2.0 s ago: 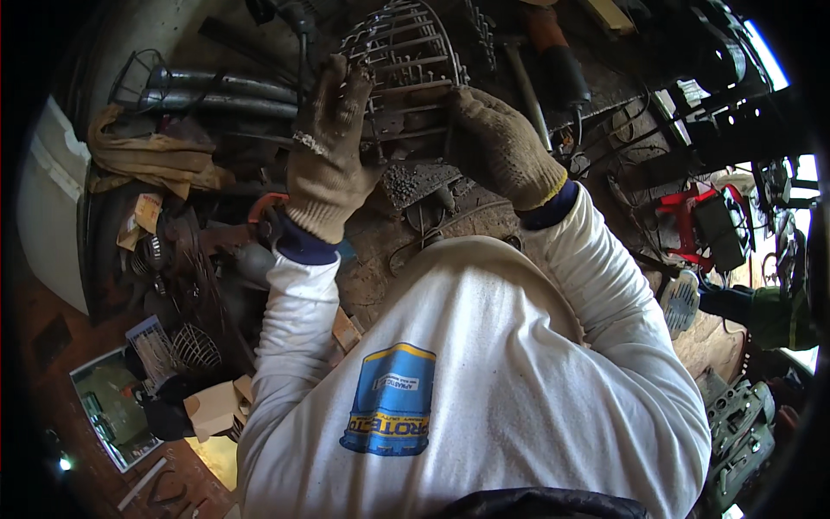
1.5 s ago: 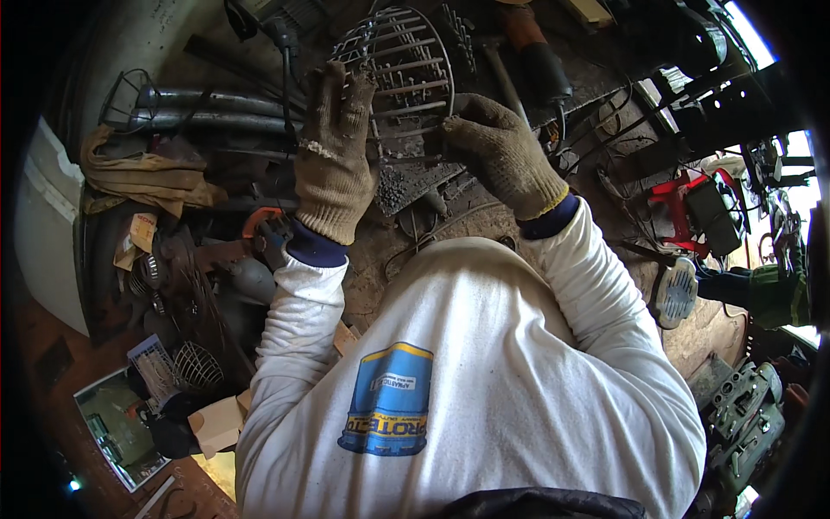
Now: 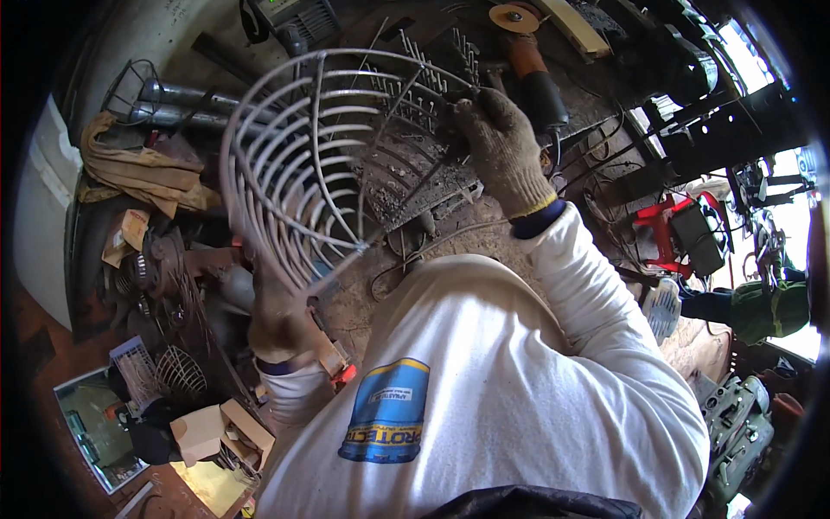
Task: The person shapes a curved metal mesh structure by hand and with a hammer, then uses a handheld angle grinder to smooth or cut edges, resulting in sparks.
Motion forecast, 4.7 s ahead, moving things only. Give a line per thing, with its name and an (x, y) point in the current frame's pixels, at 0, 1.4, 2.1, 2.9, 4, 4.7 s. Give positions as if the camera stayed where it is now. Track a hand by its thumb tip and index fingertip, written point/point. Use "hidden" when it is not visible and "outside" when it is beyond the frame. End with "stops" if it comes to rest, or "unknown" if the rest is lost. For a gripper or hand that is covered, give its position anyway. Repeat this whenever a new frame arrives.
curved metal mesh cage: (331, 162) (338, 175) (313, 178) (315, 170) (319, 162) (312, 177)
metal-handled hammer: (495, 79) (557, 150) (422, 187) (423, 167) (425, 173) (468, 144)
left hand: (312, 247)/(274, 207) (307, 205)/(287, 161) (279, 208)/(255, 176) (285, 221)/(263, 186) (299, 220)/(277, 179) (285, 220)/(264, 184)
right hand: (461, 110)/(458, 111) (527, 183)/(533, 169) (427, 206)/(434, 197) (420, 182)/(427, 177) (428, 186)/(438, 180) (465, 160)/(475, 159)

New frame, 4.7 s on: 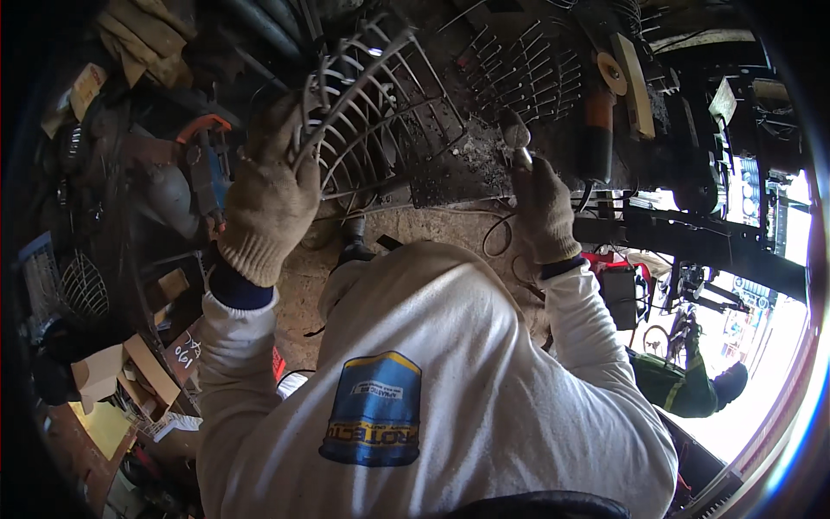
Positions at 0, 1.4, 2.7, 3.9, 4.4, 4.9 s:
curved metal mesh cage: (376, 110) (471, 112) (498, 48) (514, 70) (517, 68) (499, 39)
metal-handled hammer: (521, 154) (638, 249) (638, 249) (560, 191) (570, 163) (571, 172)
left hand: (305, 146)/(308, 88) (329, 154)/(334, 126) outside/(432, 3) (496, 9)/(496, 14) (494, 3)/(496, 11) outside
right hand: (517, 170)/(520, 171) (609, 141)/(579, 98) (495, 167)/(476, 133) (541, 216)/(550, 207) (551, 178)/(558, 170) (592, 170)/(614, 159)

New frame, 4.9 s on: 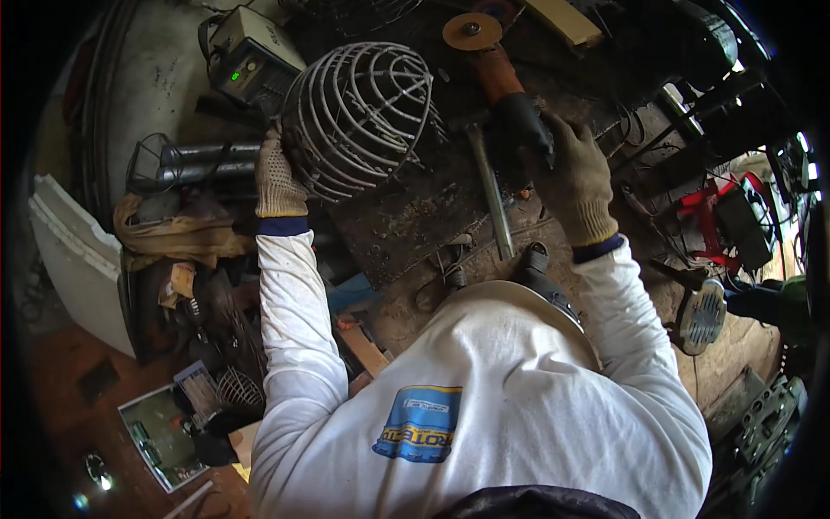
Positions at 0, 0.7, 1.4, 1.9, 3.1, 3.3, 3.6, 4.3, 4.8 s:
curved metal mesh cage: (359, 119) (376, 135) (366, 141) (366, 141) (366, 141) (366, 141) (366, 141) (415, 120) (410, 125)
orange and black angle grinder: (503, 86) (509, 68) (555, 165) (548, 183) (531, 144) (522, 149) (531, 157) (455, 218) (436, 222)
left hand: (278, 124)/(296, 111) (304, 135)/(311, 136) (324, 162)/(299, 148) (535, 300)/(551, 238) (567, 257)/(546, 199) (559, 265)/(542, 200) (474, 275)/(473, 246) (336, 109)/(310, 112) (334, 105)/(304, 111)
right hand: (526, 150)/(545, 115) (500, 95)/(517, 86) (541, 183)/(554, 155) (587, 175)/(554, 126) (569, 151)/(522, 118) (551, 176)/(521, 128) (540, 194)/(530, 143) (494, 269)/(490, 202) (473, 270)/(472, 203)

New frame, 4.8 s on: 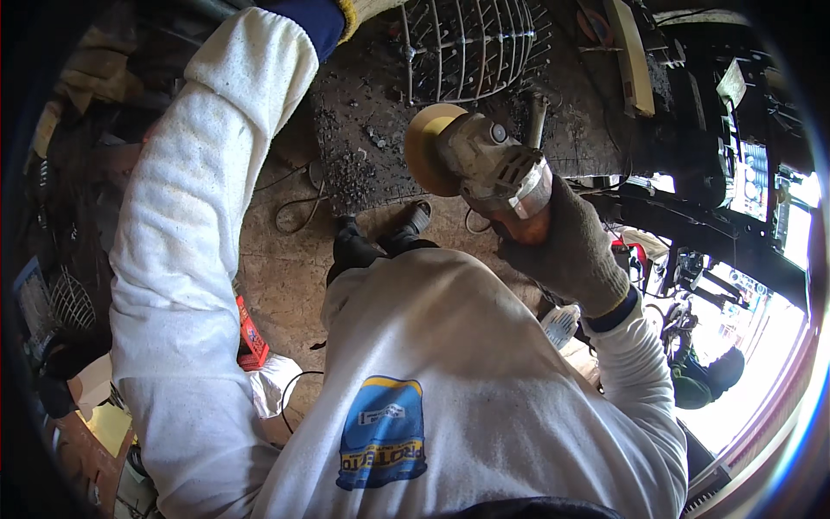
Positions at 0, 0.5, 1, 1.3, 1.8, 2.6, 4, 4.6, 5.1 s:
right hand: (497, 242)/(521, 172) (498, 241)/(518, 170) (495, 241)/(518, 165) (490, 240)/(516, 166) (500, 243)/(523, 171) (500, 235)/(517, 163) (527, 233)/(529, 167) stops

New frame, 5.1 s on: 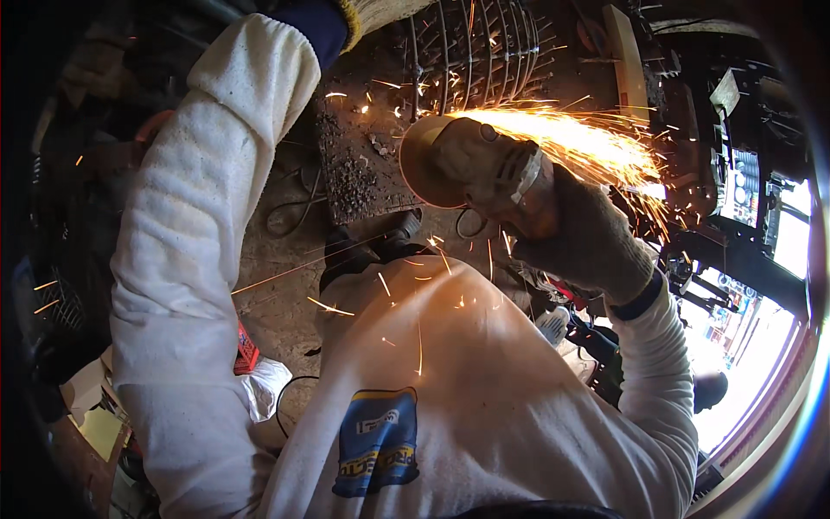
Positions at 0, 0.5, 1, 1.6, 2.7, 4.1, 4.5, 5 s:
orange and black angle grinder: (497, 174) (496, 173) (500, 173) (499, 173) (580, 222) (596, 123) stops
left hand: outside outside outside outside outside (488, 275)/(475, 260) (476, 277)/(477, 270) outside
right hand: (521, 242)/(530, 180) (525, 244)/(520, 172) (526, 240)/(529, 180) (527, 246)/(524, 171) (575, 249)/(571, 211) (577, 137)/(569, 116) (578, 139)/(574, 124) (584, 142)/(594, 126)

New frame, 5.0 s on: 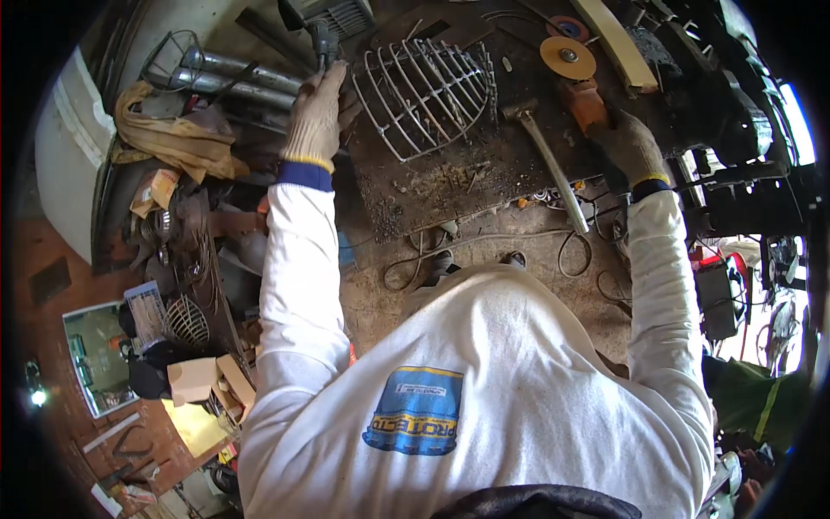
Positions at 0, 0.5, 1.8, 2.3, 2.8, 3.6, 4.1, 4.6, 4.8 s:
curved metal mesh cage: (421, 97) (416, 88) (368, 135) (368, 208) (378, 173) (400, 166) (394, 168) stops
metal-handled hammer: (550, 163) (546, 149) (478, 86) (426, 100) (507, 221) (473, 225) (487, 229) (472, 221) (494, 218)
left hand: (338, 65)/(343, 69) (342, 55)/(364, 51) (300, 176)/(321, 152) (345, 164)/(351, 164) (360, 119)/(335, 127) (388, 112)/(361, 121) (400, 124)/(357, 137) stops
right hand: (592, 131)/(603, 112) (544, 170)/(567, 142) (421, 99)/(435, 70) (401, 142)/(423, 124) (498, 238)/(515, 210) (466, 246)/(490, 205) (472, 234)/(506, 194) (466, 250)/(489, 209) (476, 233)/(505, 192)

